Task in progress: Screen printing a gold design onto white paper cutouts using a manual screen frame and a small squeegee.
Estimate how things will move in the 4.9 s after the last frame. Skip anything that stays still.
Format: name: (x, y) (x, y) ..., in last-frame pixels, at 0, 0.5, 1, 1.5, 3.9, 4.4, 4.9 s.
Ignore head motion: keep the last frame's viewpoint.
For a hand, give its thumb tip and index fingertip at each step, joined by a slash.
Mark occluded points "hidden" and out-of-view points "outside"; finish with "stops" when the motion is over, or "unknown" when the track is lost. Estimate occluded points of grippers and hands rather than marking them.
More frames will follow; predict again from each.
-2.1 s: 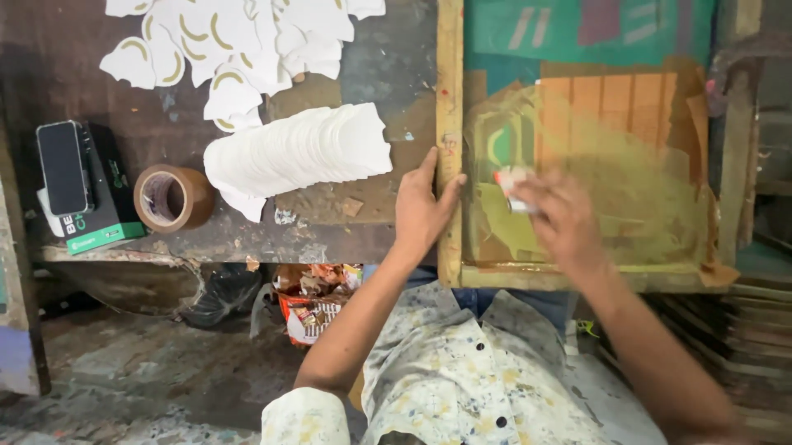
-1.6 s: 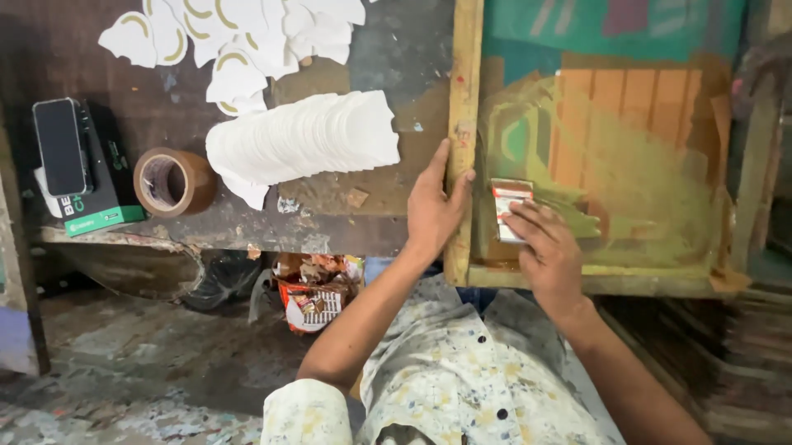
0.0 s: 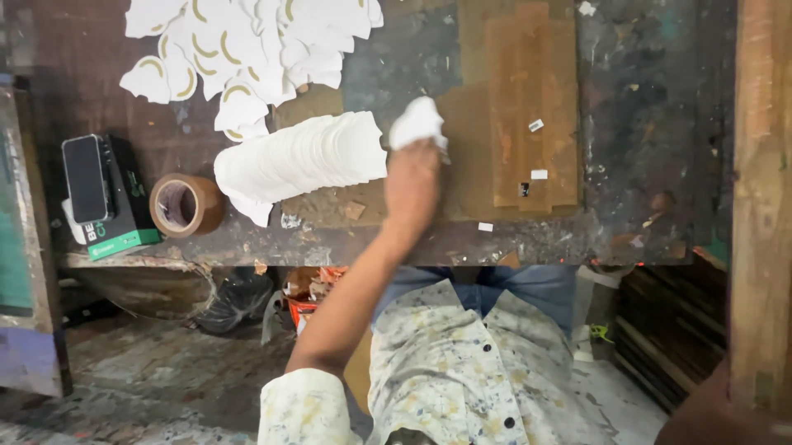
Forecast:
wooden screen printing frame: hidden hidden (787, 201) (584, 130) hidden (726, 187) (739, 197)
small red and white squeegee: hidden hidden hidden (545, 235) hidden (784, 234) outside
white paper cutout: (418, 129) (491, 140) (528, 137) hidden hidden hidden hidden
white paper cutout: hidden (401, 119) (401, 119) (401, 119) (517, 142) (514, 140) (512, 138)
left hand: (435, 167)/(438, 148) (529, 203)/(513, 155) (581, 237)/(566, 169) (454, 174)/(442, 152) (576, 213)/(549, 147) (562, 197)/(542, 138) (564, 235)/(551, 163)

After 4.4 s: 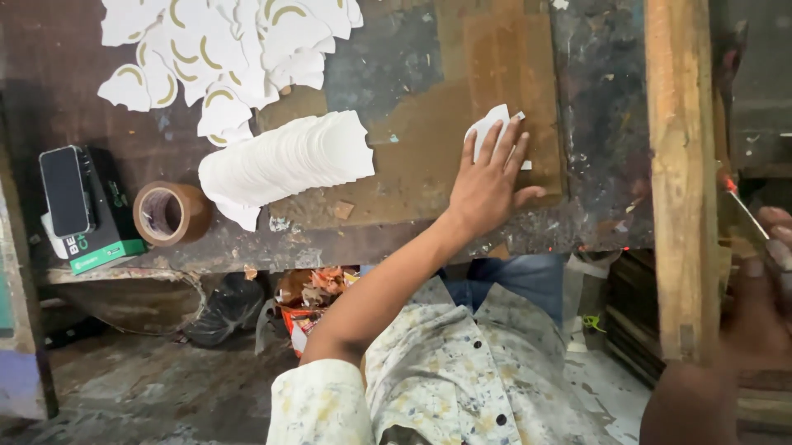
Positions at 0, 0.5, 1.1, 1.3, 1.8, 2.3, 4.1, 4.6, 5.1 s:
wooden screen printing frame: (693, 173) (709, 182) (556, 121) (550, 122) (549, 123) (553, 129) hidden hidden (769, 190)
small red and white squeegee: (749, 216) (766, 217) (525, 170) (501, 114) (489, 196) (476, 204) hidden hidden hidden
white paper cutout: hidden hidden hidden hidden hidden hidden (368, 128) (479, 139) (501, 136)
left hand: (540, 190)/(518, 132) (544, 227)/(528, 156) (424, 175)/(421, 155) (424, 177)/(415, 163) (434, 186)/(407, 161) (435, 190)/(407, 164) (408, 166)/(364, 127) (531, 193)/(505, 134) (549, 229)/(531, 160)
right hand: (753, 255)/(769, 234) (766, 273)/(764, 247) (540, 188)/(529, 162) (517, 133)/(496, 115) (513, 209)/(490, 189) (490, 232)/(469, 208) unknown

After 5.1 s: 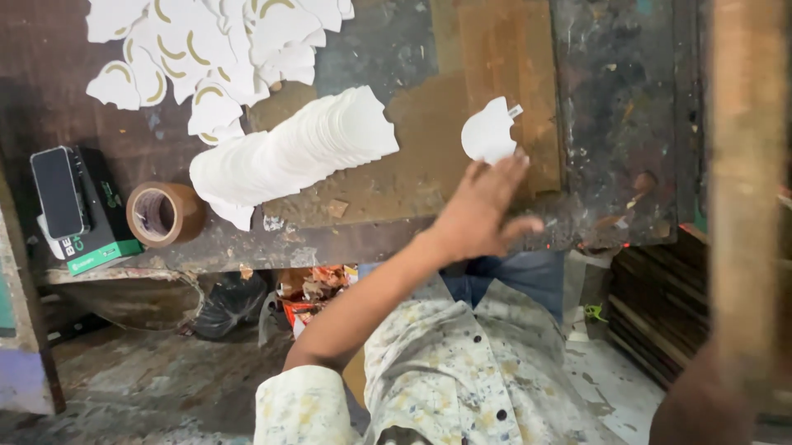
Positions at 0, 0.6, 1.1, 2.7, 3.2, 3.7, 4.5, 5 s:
wooden screen printing frame: (751, 185) (543, 121) (540, 125) hidden hidden (692, 176) (623, 156) (556, 129)
small red and white squeegee: hidden (488, 222) (462, 206) hidden hidden (759, 211) (660, 231) (533, 220)
white paper cutout: (489, 132) hidden hidden (282, 46) stops
white paper cutout: hidden (350, 129) (350, 129) (432, 136) (493, 132) (491, 133) (289, 45) (289, 45)
left hand: (535, 225)/(518, 157) (429, 184)/(397, 157) (424, 190)/(396, 160) (485, 210)/(456, 166) (552, 205)/(525, 140) (530, 205)/(517, 147) (496, 214)/(488, 155) (417, 176)/(416, 163)
right hand: (729, 254)/(729, 227) (505, 237)/(487, 213) (473, 232)/(454, 208) unknown

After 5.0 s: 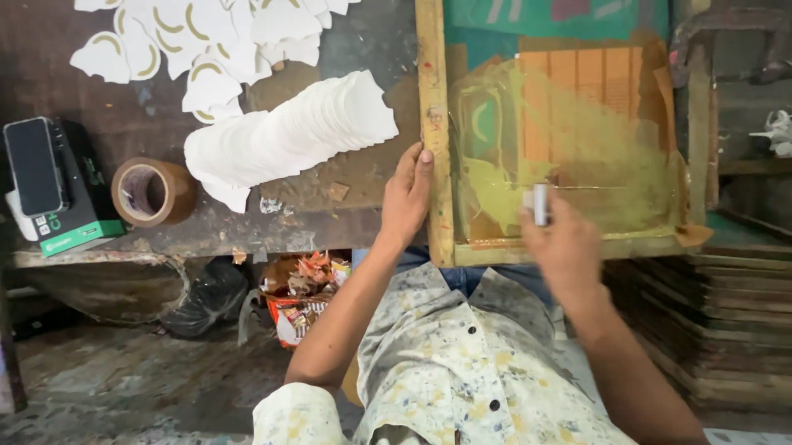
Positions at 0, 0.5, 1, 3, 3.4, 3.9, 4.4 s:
wooden screen printing frame: (567, 111) (563, 108) (567, 106) hidden (641, 139) (570, 105) (569, 104)
small red and white squeegee: (538, 204) (501, 217) (483, 177) hidden (655, 216) (494, 159) (487, 190)
left hand: (425, 155)/(422, 144) (439, 165)/(415, 144) (438, 174)/(414, 147) (570, 192)/(545, 122) (519, 169)/(501, 102) (444, 168)/(416, 140) (446, 168)/(414, 135)
right hand: (527, 210)/(546, 191) (520, 239)/(500, 213) (491, 206)/(475, 183) unknown

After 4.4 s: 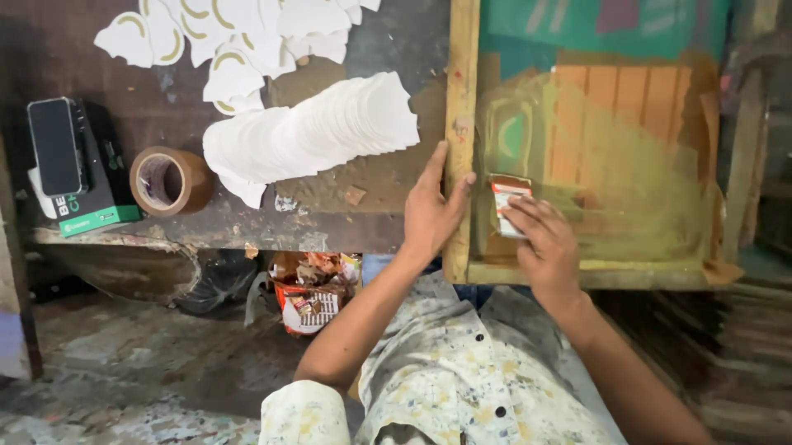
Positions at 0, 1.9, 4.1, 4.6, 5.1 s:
white paper cutout: hidden (534, 142) (330, 19) stops
white paper cutout: hidden hidden (395, 122) (516, 142) (554, 141)
left hand: (471, 179)/(442, 143) (590, 250)/(578, 178) (457, 152)/(419, 119) (567, 203)/(546, 142) (595, 242)/(584, 173)

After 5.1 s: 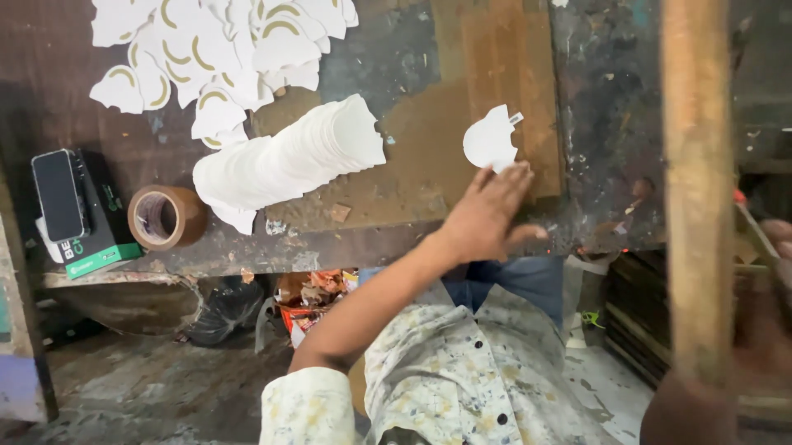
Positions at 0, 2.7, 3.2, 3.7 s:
white paper cutout: (490, 138) (277, 65) stops
white paper cutout: hidden (376, 134) (491, 135) (500, 139)
left hand: (540, 230)/(523, 165) (444, 197)/(405, 161) (534, 199)/(513, 140) (548, 229)/(529, 166)

